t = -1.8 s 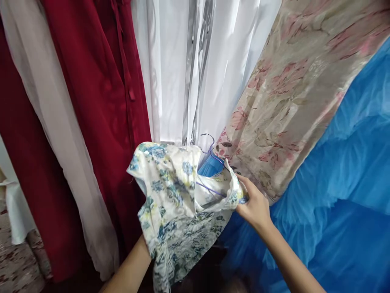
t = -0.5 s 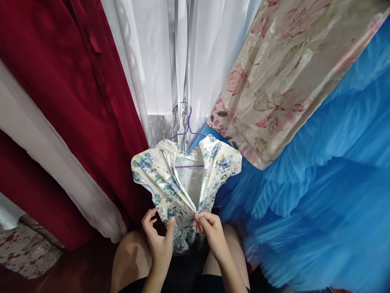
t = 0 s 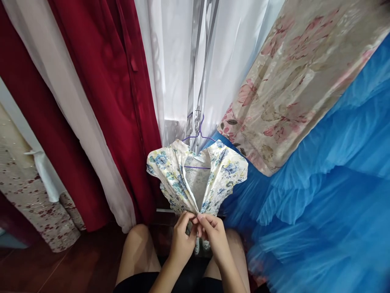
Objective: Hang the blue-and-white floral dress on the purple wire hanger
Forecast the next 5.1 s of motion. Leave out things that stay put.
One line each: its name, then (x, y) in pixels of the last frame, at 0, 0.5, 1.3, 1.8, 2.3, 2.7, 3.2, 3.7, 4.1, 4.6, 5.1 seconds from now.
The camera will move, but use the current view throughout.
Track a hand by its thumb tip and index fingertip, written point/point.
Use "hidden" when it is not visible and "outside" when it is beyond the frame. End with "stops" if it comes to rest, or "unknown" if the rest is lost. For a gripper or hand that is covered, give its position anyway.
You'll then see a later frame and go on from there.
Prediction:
blue-and-white floral dress: (196, 194) (192, 192) (200, 194) (190, 176) (202, 199) (199, 217) (198, 230) (184, 225) (183, 191) (197, 195) (206, 204)
left hand: (196, 222)/(198, 225) (196, 223)/(197, 226) (202, 163)/(204, 156) (153, 129)/(155, 131) (165, 188)/(165, 187) (185, 203)/(189, 209) unknown
right hand: (198, 213)/(194, 225) (206, 152)/(203, 159) (211, 161)/(207, 170) (198, 173)/(197, 183) (217, 203)/(216, 218) (194, 237)/(195, 231) (200, 243)/(194, 235) (204, 220)/(201, 221) (209, 167)/(206, 162) (209, 169)/(204, 170) (215, 172)/(208, 172)

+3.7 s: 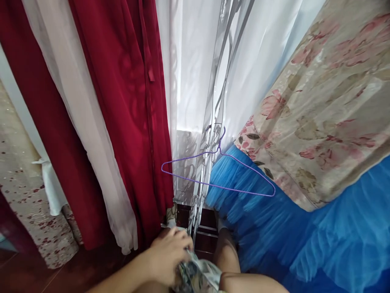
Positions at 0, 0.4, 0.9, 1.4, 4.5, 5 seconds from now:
blue-and-white floral dress: (196, 275) (195, 221) (212, 226) (222, 240) hidden hidden
left hand: (182, 272)/(184, 264) (162, 182)/(160, 183) (186, 205)/(190, 191) (194, 274)/(200, 242) unknown
right hand: (227, 281)/(221, 277) (230, 193)/(225, 185) (228, 194)/(221, 194) (235, 199)/(226, 198) outside/(265, 288) unknown

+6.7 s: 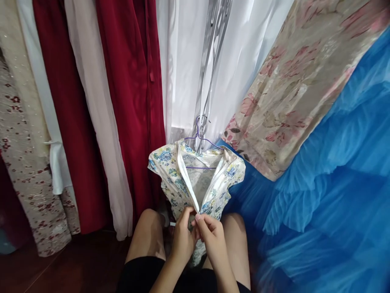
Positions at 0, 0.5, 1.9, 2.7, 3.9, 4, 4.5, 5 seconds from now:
blue-and-white floral dress: (195, 191) (191, 192) (199, 188) (200, 228) (189, 183) (188, 186) (190, 193) (202, 184)
purple wire hanger: (198, 151) (198, 151) (198, 151) (198, 151) (198, 151) (198, 151) (198, 151) (202, 131)
left hand: (197, 221)/(197, 218) (197, 216)/(196, 221) (173, 175)/(172, 176) (204, 202)/(208, 199) (154, 149)/(154, 149) (153, 145)/(156, 145) (168, 136)/(170, 135) (176, 136)/(174, 140)
right hand: (196, 216)/(193, 229) (199, 155)/(200, 163) (197, 186)/(201, 194) (206, 190)/(205, 198) (211, 150)/(208, 150) (210, 151)/(205, 150) (215, 149)/(211, 150) (237, 135)/(231, 140)

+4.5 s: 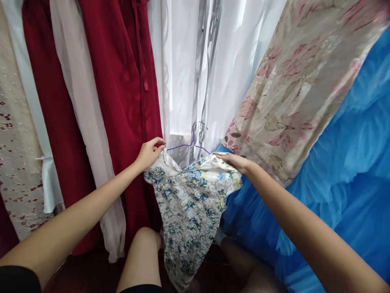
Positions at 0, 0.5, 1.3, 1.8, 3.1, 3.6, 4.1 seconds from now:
blue-and-white floral dress: (190, 208) (202, 197) (144, 248) (189, 209) (193, 202) (193, 212) (191, 219)
purple wire hanger: (192, 152) (195, 142) (148, 189) (200, 158) (204, 142) (202, 159) (202, 159)
left hand: (164, 146)/(166, 144) (173, 146)/(170, 150) (199, 159)/(198, 169) (175, 169)/(184, 173) (187, 222)/(184, 210) (197, 264)/(197, 252) (186, 269)/(183, 252)
right hand: (215, 157)/(211, 158) (238, 141)/(232, 146) (195, 200)/(205, 165) (232, 180)/(236, 170) (234, 165)/(239, 156) (226, 196)/(226, 193) (199, 212)/(205, 221)

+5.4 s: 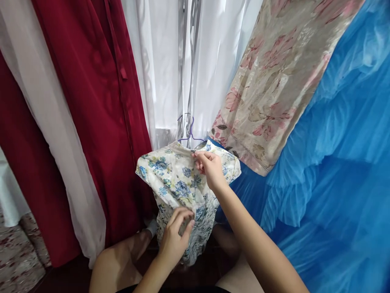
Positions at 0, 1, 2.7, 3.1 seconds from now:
blue-and-white floral dress: (186, 191) (189, 182) (186, 209) (183, 199)
left hand: (190, 221)/(193, 218) (132, 165)/(137, 168) (148, 178)/(153, 177) (169, 154)/(169, 151)
right hand: (195, 152)/(193, 159) (193, 177)/(192, 184) (215, 177)/(212, 163) (217, 176)/(208, 167)

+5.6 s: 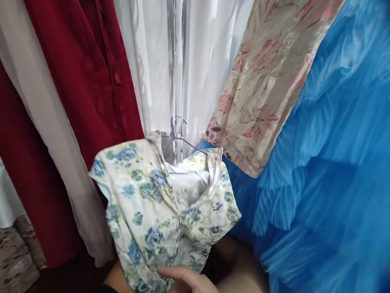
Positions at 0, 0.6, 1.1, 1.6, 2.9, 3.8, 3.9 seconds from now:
blue-and-white floral dress: hidden (162, 207) (173, 203) (171, 204) (181, 207) (200, 212) (195, 206)

